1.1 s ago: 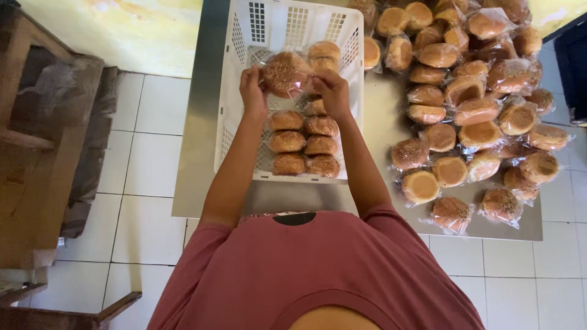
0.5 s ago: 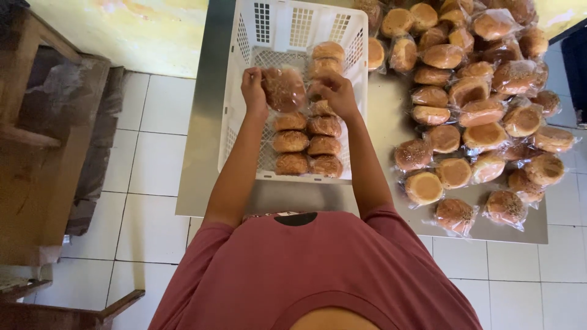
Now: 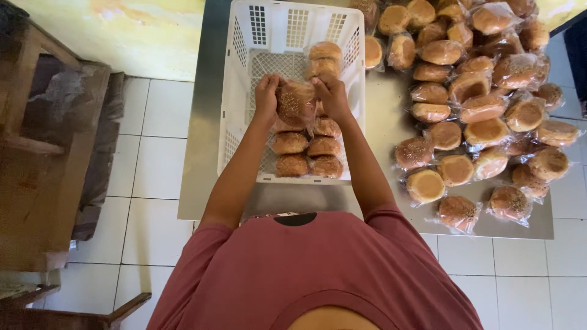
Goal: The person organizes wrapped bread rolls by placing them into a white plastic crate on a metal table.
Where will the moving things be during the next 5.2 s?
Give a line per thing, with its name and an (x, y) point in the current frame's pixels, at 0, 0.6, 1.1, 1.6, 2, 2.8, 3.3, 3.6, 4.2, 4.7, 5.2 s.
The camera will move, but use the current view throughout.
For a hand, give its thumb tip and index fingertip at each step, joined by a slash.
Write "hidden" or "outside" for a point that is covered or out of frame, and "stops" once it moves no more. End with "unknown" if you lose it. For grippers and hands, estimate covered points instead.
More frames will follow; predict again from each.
wrapped sesame bread roll: (296, 103) (323, 75) (298, 80) (290, 98) (303, 85) (299, 84) (297, 84) (294, 82) (287, 98) (289, 104) (289, 104)
left hand: (276, 74)/(282, 82) (296, 80)/(305, 88) (260, 70)/(267, 79) (261, 73)/(264, 85) (274, 76)/(281, 80) (274, 78)/(274, 82) (274, 76)/(277, 87) (272, 80)/(271, 88) (279, 87)/(264, 106) (282, 100)/(270, 104) (285, 101)/(272, 106)
right hand: (314, 79)/(313, 87) (358, 65)/(351, 81) (327, 77)/(325, 87) (309, 84)/(308, 98) (330, 71)/(320, 86) (327, 70)/(316, 75) (320, 70)/(317, 84) (317, 74)/(315, 82) (294, 99)/(298, 101) (296, 105)/(306, 103) (302, 106)/(306, 106)

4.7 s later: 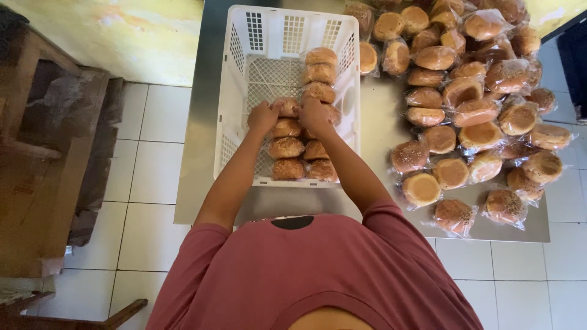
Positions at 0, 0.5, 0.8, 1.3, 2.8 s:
wrapped sesame bread roll: (287, 107) (287, 107) (291, 111) (299, 114) (287, 120)
wrapped sesame bread roll: (409, 157) (409, 157) (409, 157) (411, 157) (275, 96)
left hand: (280, 103)/(268, 107) (283, 104)/(271, 109) (285, 109)/(270, 108) (294, 106)/(281, 103) (257, 87)/(253, 82)
right hand: (295, 108)/(304, 106) (300, 109)/(304, 109) (314, 99)/(319, 96) (397, 152)/(436, 145) (289, 105)/(295, 86)

